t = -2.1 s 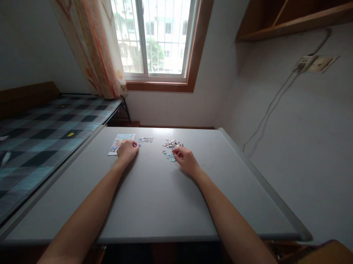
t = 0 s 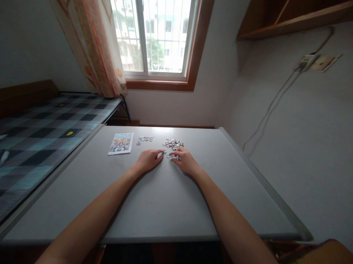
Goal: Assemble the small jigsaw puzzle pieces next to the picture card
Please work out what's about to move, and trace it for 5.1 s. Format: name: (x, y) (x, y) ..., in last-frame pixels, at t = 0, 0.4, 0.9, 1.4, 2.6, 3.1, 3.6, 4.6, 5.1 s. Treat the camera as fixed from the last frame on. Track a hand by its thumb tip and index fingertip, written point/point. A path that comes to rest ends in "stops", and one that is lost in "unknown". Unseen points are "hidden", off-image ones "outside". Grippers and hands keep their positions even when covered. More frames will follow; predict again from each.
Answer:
left hand: (163, 156)/(164, 153) (163, 156)/(165, 153) (162, 156)/(164, 154) (162, 155)/(163, 155) (162, 156)/(162, 155) (163, 155)/(162, 155) (162, 156)/(161, 157) (163, 156)/(160, 160) (163, 156)/(160, 160)
right hand: (172, 159)/(169, 156) (172, 159)/(170, 156) (170, 161)/(168, 158) (171, 160)/(169, 158) (171, 158)/(170, 158) (173, 158)/(171, 156) (181, 152)/(178, 152) (174, 159)/(175, 158) (175, 159)/(175, 158)

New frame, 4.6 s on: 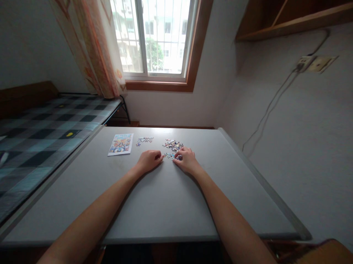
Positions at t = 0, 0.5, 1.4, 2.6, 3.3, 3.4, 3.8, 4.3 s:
left hand: (163, 156)/(160, 161) (163, 156)/(160, 160) (164, 157)/(161, 159) (168, 161)/(168, 158) (167, 158)/(166, 156) stops

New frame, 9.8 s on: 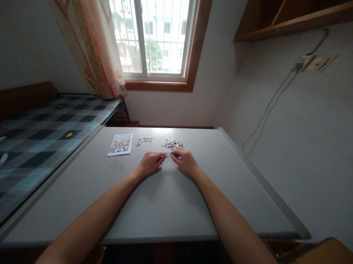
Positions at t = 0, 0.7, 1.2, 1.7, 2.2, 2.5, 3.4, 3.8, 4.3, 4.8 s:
light blue puzzle piece: (168, 155) (168, 155) (168, 155) (146, 146) (145, 147) (145, 147) (143, 145) stops
left hand: (166, 157)/(167, 155) (166, 157)/(167, 156) (165, 156)/(166, 155) (146, 147)/(144, 148) (145, 148)/(143, 149) (145, 148)/(143, 146) (143, 146)/(142, 145) (142, 145)/(142, 145) (149, 145)/(150, 144) (161, 157)/(156, 162)

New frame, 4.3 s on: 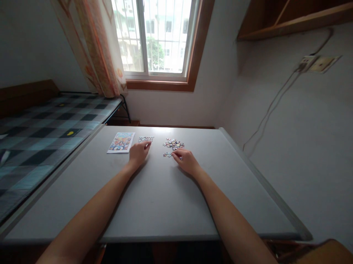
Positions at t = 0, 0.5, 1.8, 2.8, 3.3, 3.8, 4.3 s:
left hand: (150, 145)/(151, 143) (162, 156)/(156, 162) stops
right hand: (173, 154)/(171, 157) (177, 155)/(176, 155) (180, 158)/(179, 154) (181, 158)/(181, 157) stops

